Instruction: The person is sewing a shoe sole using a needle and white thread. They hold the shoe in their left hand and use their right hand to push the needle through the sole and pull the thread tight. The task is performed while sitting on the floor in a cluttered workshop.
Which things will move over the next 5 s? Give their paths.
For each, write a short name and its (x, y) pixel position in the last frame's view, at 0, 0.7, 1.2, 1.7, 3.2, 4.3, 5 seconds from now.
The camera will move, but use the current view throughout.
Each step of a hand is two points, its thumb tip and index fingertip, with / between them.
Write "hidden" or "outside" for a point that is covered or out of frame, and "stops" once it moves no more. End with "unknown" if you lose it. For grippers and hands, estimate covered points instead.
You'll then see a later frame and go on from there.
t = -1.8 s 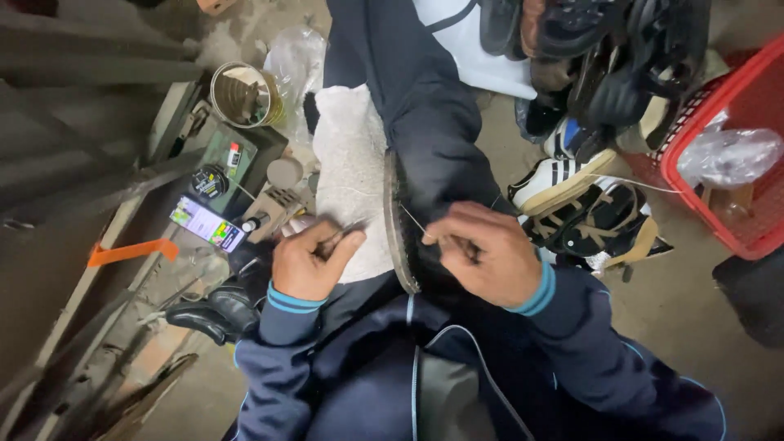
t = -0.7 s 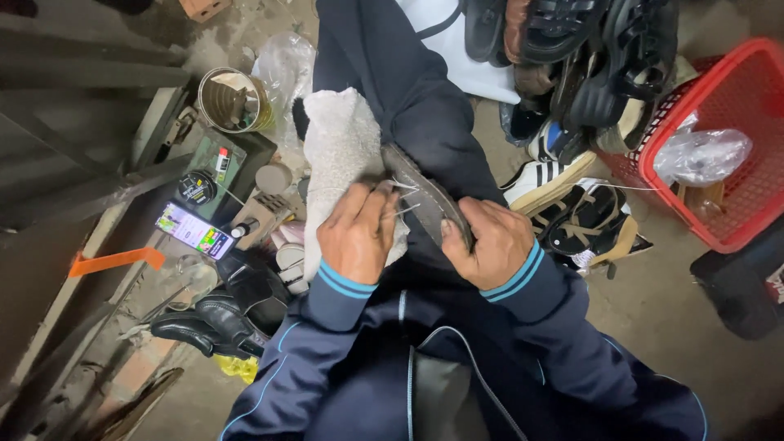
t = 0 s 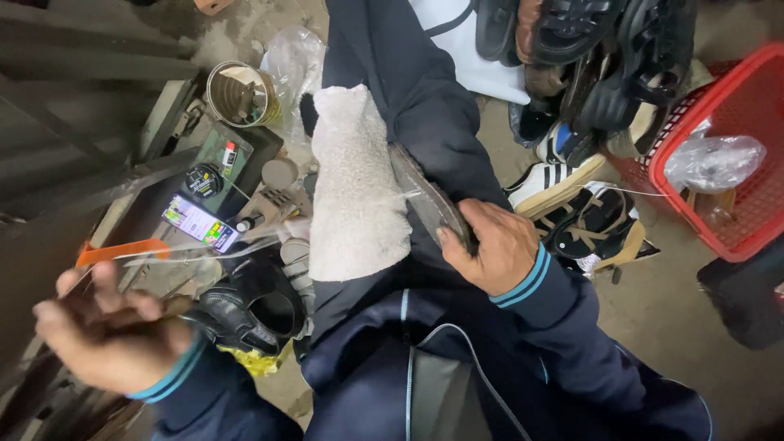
grey-brown shoe sole: (430, 200) (412, 214) (424, 205) (445, 192) (425, 212) (413, 219) (404, 225)
wooden-handled sewing awl: (153, 311) (364, 239) (396, 248) (418, 230) (394, 213) (391, 217) (330, 248)
white thread: (251, 249) (463, 191) (458, 220) (438, 197) (381, 184) (426, 210) (417, 222)
left hand: (48, 310)/(75, 276) (381, 229)/(391, 222) (408, 237)/(418, 210) (430, 225)/(436, 190) (388, 221)/(413, 212) (390, 215)/(397, 212) (356, 246)/(323, 263)
right hand: (442, 229)/(469, 231) (568, 179)/(554, 198) (442, 266)/(446, 209) (464, 210)/(473, 190) (414, 252)/(438, 208) (441, 219)/(421, 194) (443, 230)/(429, 229)

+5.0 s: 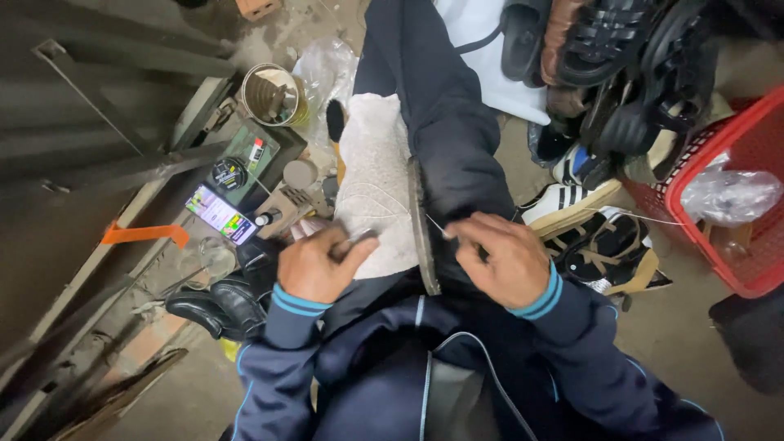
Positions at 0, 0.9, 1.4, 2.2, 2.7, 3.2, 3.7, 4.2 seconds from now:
grey-brown shoe sole: (423, 227) (453, 209) (451, 210) (451, 207) (450, 210) (438, 219) (438, 219) (449, 210)
wooden-handled sewing awl: (348, 244) (404, 225) (422, 271) (420, 223) (188, 313) (390, 237) (402, 249) (423, 241)
white thread: (436, 224) (432, 206) (442, 228) (439, 205) (273, 232) (464, 216) (467, 221) (392, 173)
left hand: (373, 244)/(340, 258) (413, 225)/(418, 198) (445, 263)/(436, 268) (441, 216)/(440, 211) (99, 304)/(122, 296) (398, 236)/(407, 219) (419, 241)/(431, 221) (433, 239)/(448, 216)
right hand: (461, 234)/(447, 233) (468, 237)/(476, 202) (458, 234)/(468, 206) (463, 230)/(479, 203) (460, 239)/(469, 216) (479, 241)/(484, 238) (480, 268)/(486, 200) (468, 261)/(489, 256)

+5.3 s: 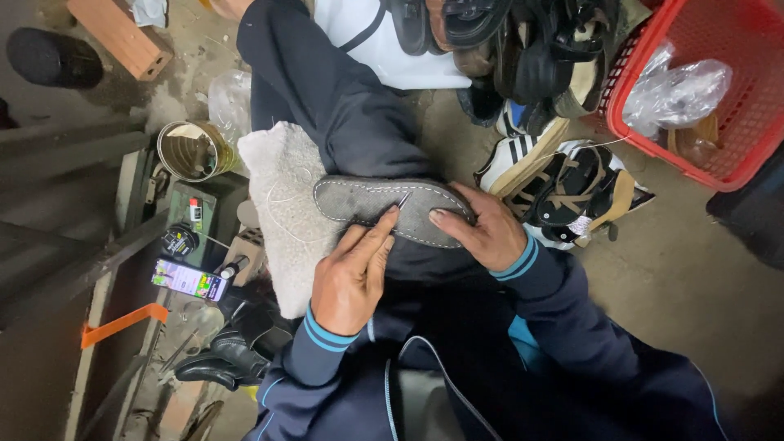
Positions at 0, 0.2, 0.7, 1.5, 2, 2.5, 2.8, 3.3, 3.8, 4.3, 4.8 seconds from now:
grey-brown shoe sole: (394, 208) (397, 210) (360, 228) (352, 254) (354, 253) (343, 261) (343, 261) (349, 251) (369, 225) (366, 238) (354, 246)
wooden-handled sewing awl: (396, 211) (397, 213) (340, 239) (337, 245) (338, 254) (293, 285) (287, 290) (337, 306) (345, 239) outside (319, 268)
white thread: (294, 208) (294, 208) (294, 208) (357, 246) (361, 243) (356, 257) (338, 278) (362, 250) (364, 222) (180, 344) (361, 268)
left hand: (387, 240)/(397, 212) (386, 244)/(398, 218) (327, 252)/(351, 234) (325, 253)/(329, 265) (346, 264)/(339, 254) (317, 282)/(300, 298) (304, 277)/(303, 279) (351, 285)/(344, 314) (362, 236)/(351, 224) outside (334, 265)/(311, 224)
right hand: (425, 213)/(431, 187) (425, 222)/(435, 192) (368, 262)/(380, 232) (378, 256)/(371, 255) (369, 252)/(347, 227) (384, 269)/(370, 272) (391, 319)/(392, 318) (355, 298)/(379, 265) (387, 252)/(412, 249) (371, 291)/(396, 258) (431, 285)/(430, 318)

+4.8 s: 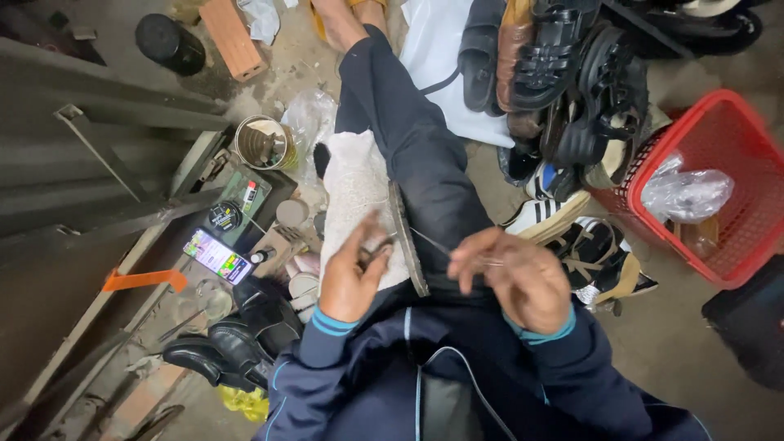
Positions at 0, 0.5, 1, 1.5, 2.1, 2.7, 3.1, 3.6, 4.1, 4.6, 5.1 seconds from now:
grey-brown shoe sole: (408, 239) (419, 237) (446, 219) (443, 210) (440, 210) (436, 218) (420, 220) (407, 235) (412, 229) (408, 235) (403, 235)
wooden-handled sewing awl: (372, 251) (391, 257) (373, 234) (455, 208) (453, 207) (416, 226) (398, 222) (379, 231) (387, 228) (356, 251) (332, 272)
white thread: (431, 241) (363, 187) (390, 204) (417, 194) (417, 194) (417, 194) (417, 194) (428, 211) (413, 227) (394, 231) (402, 235)
left hand: (387, 251)/(376, 210) (397, 257)/(407, 235) (374, 240)/(382, 212) (435, 240)/(446, 213) (440, 230)/(453, 209) (388, 244)/(414, 223) (386, 235)/(407, 222) (368, 243)/(367, 248) (382, 228)/(374, 252) (371, 251)/(357, 252) (351, 264)/(342, 282)
right hand: (494, 263)/(488, 291) (414, 300)/(433, 255) (474, 237)/(472, 233) (477, 224)/(471, 225) (466, 232)/(467, 218) (435, 248)/(444, 224) (409, 256)/(425, 226) (464, 198)/(476, 187) (431, 242)/(418, 243) (412, 234)/(392, 204) (432, 241)/(414, 253)

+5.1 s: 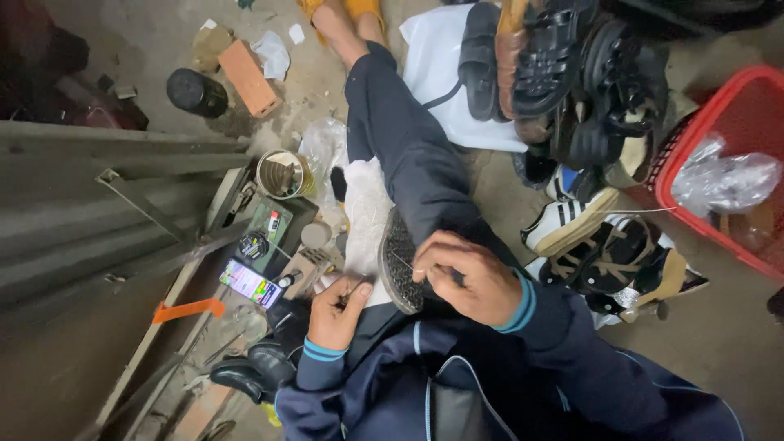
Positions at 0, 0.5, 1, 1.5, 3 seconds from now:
grey-brown shoe sole: (401, 261) (412, 259) (426, 243) (425, 243) (408, 259)
wooden-handled sewing awl: (347, 295) (365, 265) (400, 269) (390, 268) (385, 284)
white thread: (402, 260) (380, 251) (417, 250) stops
left hand: (364, 286)/(357, 304) (374, 264)/(371, 249) (417, 260)/(418, 258) (403, 254)/(389, 280) (393, 274)/(403, 270)
right hand: (429, 265)/(413, 278) (411, 290)/(406, 239) (434, 266)/(435, 230) (437, 263)/(445, 235) (414, 314)/(417, 249)

